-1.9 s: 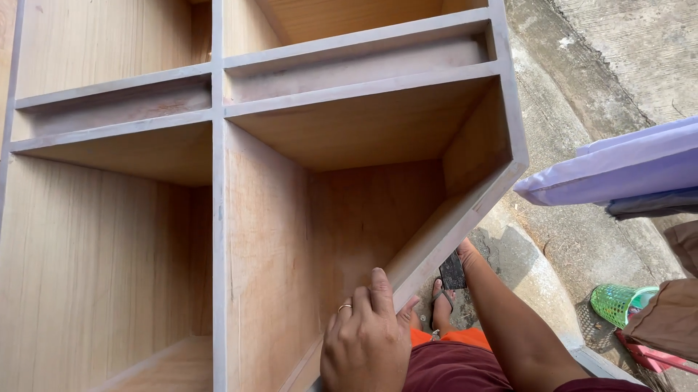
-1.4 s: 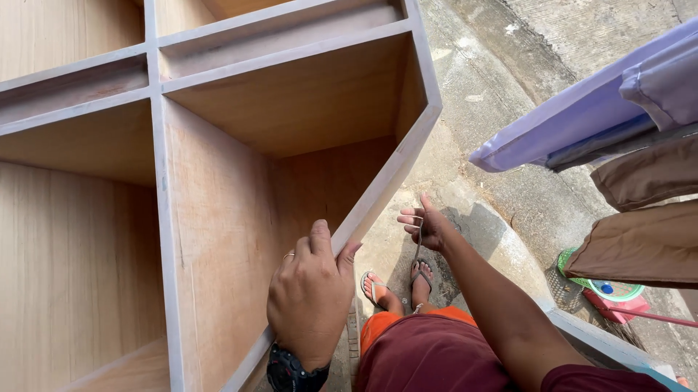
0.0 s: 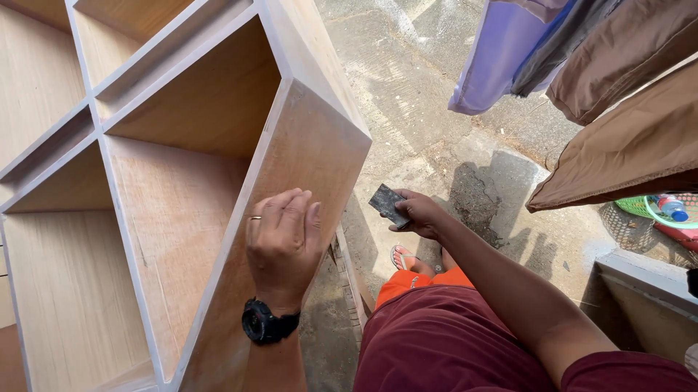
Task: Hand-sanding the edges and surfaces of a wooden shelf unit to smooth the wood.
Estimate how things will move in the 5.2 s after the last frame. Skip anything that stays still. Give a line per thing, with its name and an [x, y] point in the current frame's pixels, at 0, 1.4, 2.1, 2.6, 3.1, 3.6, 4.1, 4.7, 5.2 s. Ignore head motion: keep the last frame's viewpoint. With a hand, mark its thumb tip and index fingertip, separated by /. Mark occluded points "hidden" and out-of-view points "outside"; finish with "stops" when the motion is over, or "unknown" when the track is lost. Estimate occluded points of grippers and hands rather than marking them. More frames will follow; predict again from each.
dark gray piece of sandpaper: [388, 205] [373, 167] [369, 177] [370, 162] [348, 204] [342, 211] [351, 182] [352, 174] [363, 154]
left hand: [316, 205]/[309, 195] [271, 207]/[249, 200] [271, 206]/[243, 197] [272, 206]/[242, 197] [273, 204]/[245, 195] stops
right hand: [395, 205]/[387, 193] [378, 170]/[364, 151] [377, 181]/[366, 163] [373, 170]/[370, 144] [343, 215]/[346, 190] [339, 217]/[349, 196] [347, 200]/[361, 169] [350, 187]/[359, 159] [363, 171]/[376, 135]

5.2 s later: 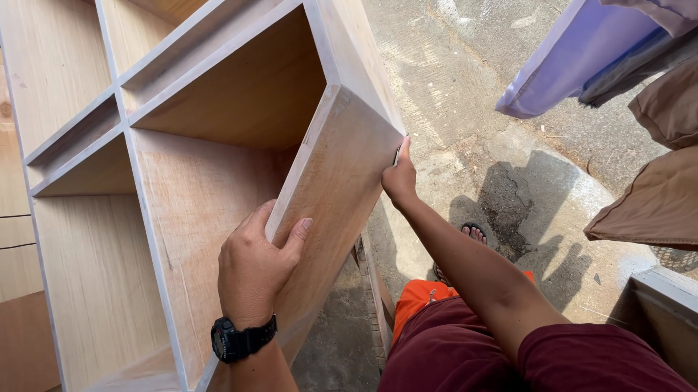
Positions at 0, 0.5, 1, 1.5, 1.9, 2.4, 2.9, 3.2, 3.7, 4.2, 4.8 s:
dark gray piece of sandpaper: [397, 156] [387, 161] [395, 150] [400, 144] [401, 137] [389, 126] [388, 126] [379, 123] [364, 148] [369, 129] [370, 129]
right hand: [396, 175]/[413, 135] [386, 189]/[393, 149] [391, 165]/[408, 132] [405, 162]/[408, 125] [408, 154]/[398, 116] [402, 152]/[388, 110] [389, 157]/[394, 110] [376, 163]/[382, 114] [370, 184]/[369, 135] [373, 162]/[377, 108] [372, 152]/[378, 102]

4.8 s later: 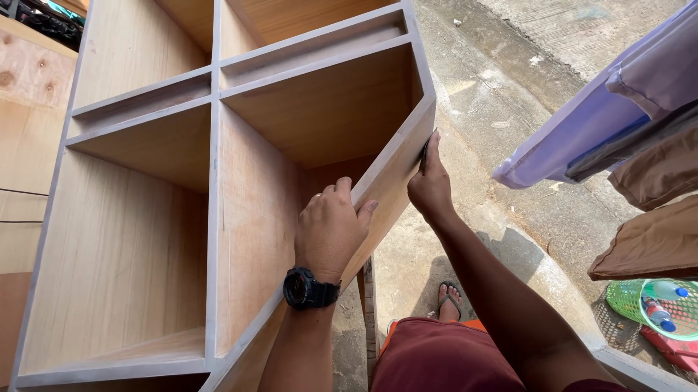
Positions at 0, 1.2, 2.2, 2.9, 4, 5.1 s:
dark gray piece of sandpaper: [425, 152] [417, 146] [368, 200] [356, 213] [373, 193] [377, 188]
left hand: [372, 205]/[347, 192] [338, 251]/[309, 236] [303, 286]/[290, 259] [310, 284]/[291, 262] stops
right hand: [423, 171]/[436, 133] [417, 190]/[421, 137] [369, 253]/[365, 203] [356, 260]/[360, 212] [377, 245]/[372, 194] [374, 244]/[374, 193]

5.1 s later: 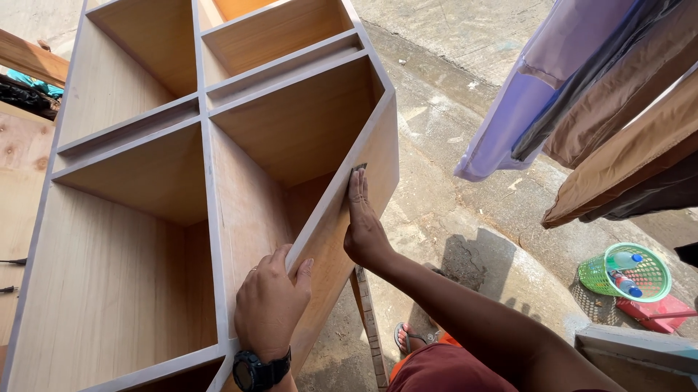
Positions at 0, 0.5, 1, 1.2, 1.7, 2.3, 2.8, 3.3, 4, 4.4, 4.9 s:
dark gray piece of sandpaper: [358, 172] [371, 146] [364, 139] [359, 174] [385, 123] [352, 184] [339, 191] [332, 212] [327, 232] [332, 226] [353, 191]
left hand: [309, 262]/[287, 249] [309, 263]/[287, 250] [309, 264]/[286, 251] [310, 263]/[286, 250] [310, 264]/[286, 251] [307, 263]/[286, 251] [303, 259]/[289, 241] [273, 254]/[283, 234] [280, 250]/[287, 235] [292, 255]/[286, 243] [295, 254]/[288, 243]
right hand: [362, 225]/[356, 176] [379, 198]/[370, 147] [375, 196]/[362, 143] [371, 223]/[356, 179] [392, 176]/[383, 120] [365, 237]/[348, 191] [347, 240]/[334, 196] [340, 260]/[326, 220] [341, 276]/[323, 240] [348, 267]/[328, 235] [357, 241]/[351, 197]

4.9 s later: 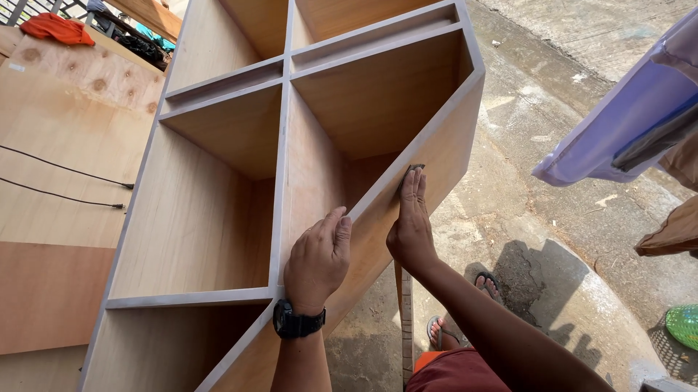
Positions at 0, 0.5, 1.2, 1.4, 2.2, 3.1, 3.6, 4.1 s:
dark gray piece of sandpaper: [414, 171] [382, 202] [402, 176] [423, 146] [434, 138] [442, 209] [428, 227] [428, 232]
left hand: [347, 220]/[342, 210] [346, 220]/[344, 209] [346, 216]/[347, 208] [347, 218]/[346, 210] [347, 217]/[345, 209] [393, 240]/[384, 219] [404, 243]/[387, 216] [404, 244]/[401, 228]
right hand: [410, 222]/[411, 177] [390, 251]/[374, 212] [401, 235]/[396, 182] [419, 199]/[421, 147] [429, 197]/[429, 140] [467, 224]/[452, 198] [460, 229]/[451, 214] [461, 232]/[453, 217]

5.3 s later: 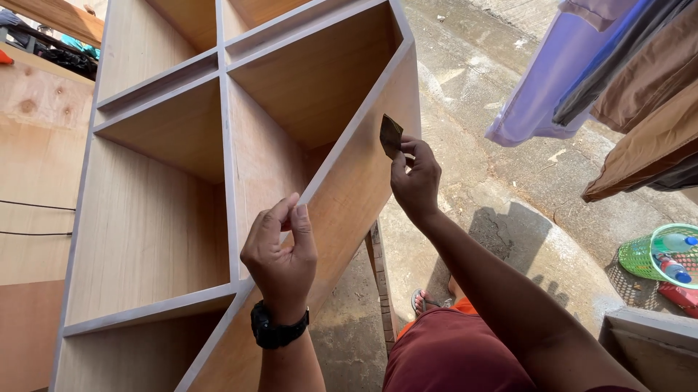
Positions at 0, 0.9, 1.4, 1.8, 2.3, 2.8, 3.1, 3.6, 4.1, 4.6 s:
dark gray piece of sandpaper: [392, 137] [367, 129] [361, 148] [364, 151] [350, 175] [375, 143] [372, 153] [384, 137] [411, 103] [405, 107]
left hand: [299, 206]/[296, 195] [317, 189]/[306, 189] [317, 187]/[308, 189] [316, 187]/[307, 190] [315, 185]/[309, 190] [322, 188]/[311, 193] [328, 195]/[312, 191] [331, 198]/[309, 193] [329, 197]/[309, 192] [333, 190]/[311, 194]
right hand: [399, 152]/[398, 150] [353, 160]/[371, 130] [348, 172]/[369, 145] [353, 166]/[369, 151] [341, 189]/[356, 173] [368, 157]/[380, 146] [369, 168]/[378, 154] [381, 151]/[389, 139] [407, 109]/[414, 111] [399, 112]/[407, 117]

